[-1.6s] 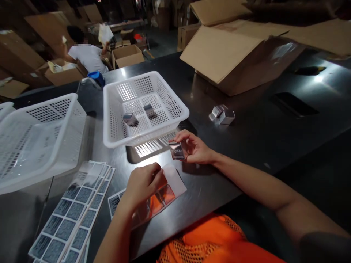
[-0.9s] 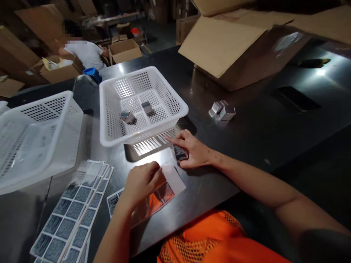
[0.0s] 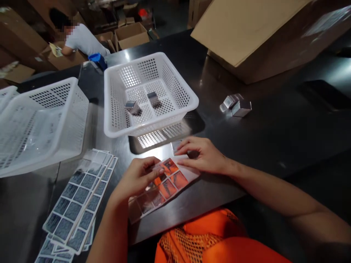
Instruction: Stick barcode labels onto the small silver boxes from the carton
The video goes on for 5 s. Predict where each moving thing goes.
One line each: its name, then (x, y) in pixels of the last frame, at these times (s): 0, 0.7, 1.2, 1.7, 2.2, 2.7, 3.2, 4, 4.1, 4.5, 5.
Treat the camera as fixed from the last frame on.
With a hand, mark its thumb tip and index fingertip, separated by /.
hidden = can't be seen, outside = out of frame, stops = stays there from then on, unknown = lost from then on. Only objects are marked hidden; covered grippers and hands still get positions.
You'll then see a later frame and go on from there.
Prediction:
small silver box: (177, 147) (177, 147) (175, 151) (176, 158) (176, 165) (177, 166) (178, 166) (179, 166) (179, 167) (189, 142) (184, 141)
glossy barcode label sheet: (163, 186) (164, 192) (164, 199) (171, 196) (171, 196) (171, 196) (171, 196) (171, 196) (171, 196) (165, 199) (166, 197)
barcode label: hidden hidden hidden (203, 135) (182, 168) (180, 166) (180, 166) (181, 166) (180, 168) hidden hidden
left hand: (166, 169)/(163, 173) (162, 164)/(162, 173) (169, 165)/(165, 154) unknown
right hand: (177, 162)/(175, 156) (180, 175)/(178, 179) (178, 160)/(176, 131) (204, 142)/(206, 135) (184, 163)/(185, 140) (181, 163)/(185, 142) (181, 163)/(186, 142) (180, 164)/(184, 142) (182, 166)/(178, 143) (185, 137)/(188, 135) (175, 174)/(171, 160)

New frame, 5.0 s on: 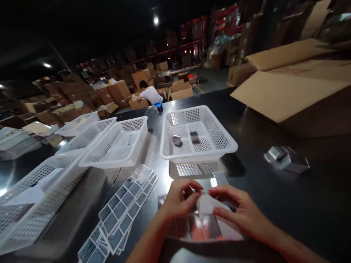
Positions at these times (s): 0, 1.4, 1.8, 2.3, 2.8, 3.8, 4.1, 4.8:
small silver box: (219, 180) (219, 180) (219, 180) (219, 180) (219, 180) (209, 199) (206, 192) (204, 191)
glossy barcode label sheet: (202, 221) (199, 214) (200, 213) (193, 217) (197, 222) (191, 230) (196, 226) (196, 226)
barcode label: hidden (211, 193) (209, 191) (207, 194) (210, 205) (208, 181) (224, 181) (222, 189)
left hand: (197, 191)/(201, 191) (197, 191)/(194, 175) (195, 186)/(189, 174) (195, 185)/(189, 188) (202, 191)/(197, 191) (205, 207)/(204, 188) (202, 197)/(203, 181) (200, 200)/(198, 177)
right hand: (210, 206)/(205, 192) (214, 192)/(211, 181) (213, 193)/(211, 180) (211, 195)/(209, 189) (213, 201)/(212, 204) (220, 208)/(216, 190) (234, 194)/(233, 192) (224, 185)/(224, 182)

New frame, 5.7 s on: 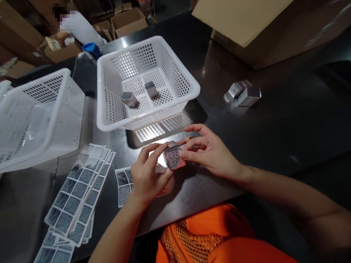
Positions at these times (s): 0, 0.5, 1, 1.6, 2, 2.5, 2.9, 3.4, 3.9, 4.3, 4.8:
small silver box: (174, 156) (174, 156) (174, 157) (173, 162) (234, 112) (235, 104) stops
glossy barcode label sheet: (164, 186) (164, 186) (164, 186) (164, 186) (156, 184) (141, 176) (150, 169) (152, 168) (148, 187) (145, 185) (141, 183)
barcode label: (175, 158) (175, 158) (175, 158) (172, 164) hidden hidden hidden hidden hidden hidden hidden
left hand: (171, 161)/(168, 145) (170, 161)/(167, 145) (172, 162)/(167, 145) (172, 166)/(168, 149) (151, 161)/(157, 151) (138, 142)/(133, 132) (132, 138)/(127, 130) (142, 152)/(138, 138) (151, 156)/(149, 156) (142, 147)/(146, 154) (131, 143)/(132, 152)
right hand: (179, 154)/(183, 141) (177, 154)/(184, 148) (177, 154)/(184, 142) (176, 169)/(171, 138) (230, 116)/(231, 104) (152, 164)/(154, 134) (161, 150)/(168, 126) (164, 148)/(164, 142) (158, 159)/(156, 151) (148, 160)/(145, 158) unknown

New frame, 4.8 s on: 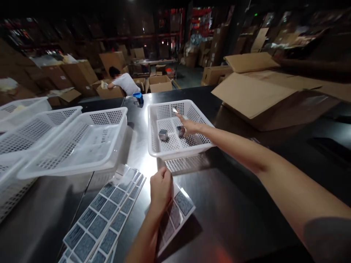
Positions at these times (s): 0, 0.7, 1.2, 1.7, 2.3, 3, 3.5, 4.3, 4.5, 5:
small silver box: (179, 131) (175, 131) (189, 166) (183, 179) (189, 182) (189, 182) (191, 184) stops
glossy barcode label sheet: (175, 214) (175, 215) (191, 220) stops
barcode label: hidden (162, 111) (217, 152) (216, 163) (220, 162) (210, 180) (204, 186) stops
left hand: (169, 171)/(169, 180) (179, 172)/(183, 176) (192, 180)/(185, 160) (189, 183)/(187, 169) (192, 189)/(192, 166) (193, 187)/(192, 172) (192, 190)/(194, 175) (193, 189)/(194, 175) (193, 189)/(194, 175) (195, 190)/(195, 176)

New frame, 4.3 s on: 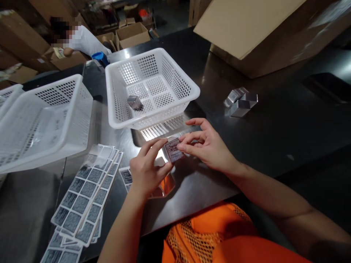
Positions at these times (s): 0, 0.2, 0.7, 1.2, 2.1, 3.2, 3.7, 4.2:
small silver box: (174, 149) (174, 149) (174, 149) (174, 150) (149, 137) (172, 153) stops
glossy barcode label sheet: (163, 185) (163, 185) (163, 185) (163, 185) (155, 181) (160, 193) stops
barcode label: (175, 150) (175, 150) (175, 150) (175, 151) (149, 137) hidden hidden hidden
barcode label: hidden hidden hidden hidden (164, 170) (176, 155) stops
left hand: (167, 155)/(166, 141) (167, 155)/(166, 141) (170, 156)/(167, 141) (173, 157)/(168, 142) (157, 144)/(140, 134) (172, 163)/(166, 141) stops
right hand: (177, 146)/(186, 125) (177, 146)/(186, 125) (178, 146)/(187, 124) (178, 146)/(188, 123) (166, 166)/(164, 165) (180, 151)/(183, 128) (179, 151)/(187, 128) (180, 151)/(187, 128)

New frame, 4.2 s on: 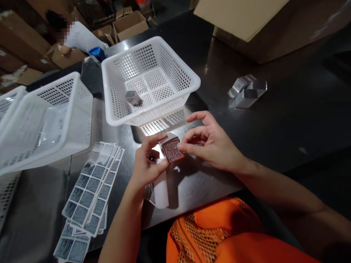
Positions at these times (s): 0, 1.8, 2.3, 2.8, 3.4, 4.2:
small silver box: (172, 148) (244, 89) (245, 91) (239, 95) stops
glossy barcode label sheet: (158, 190) (158, 190) (159, 185) (159, 181) (149, 167) (152, 167)
left hand: (173, 158)/(165, 137) (165, 144)/(169, 140) unknown
right hand: (178, 147)/(185, 123) (242, 96)/(241, 84) (241, 101)/(241, 84) (193, 136)/(196, 112) (170, 144)/(168, 132) (164, 157)/(162, 145)

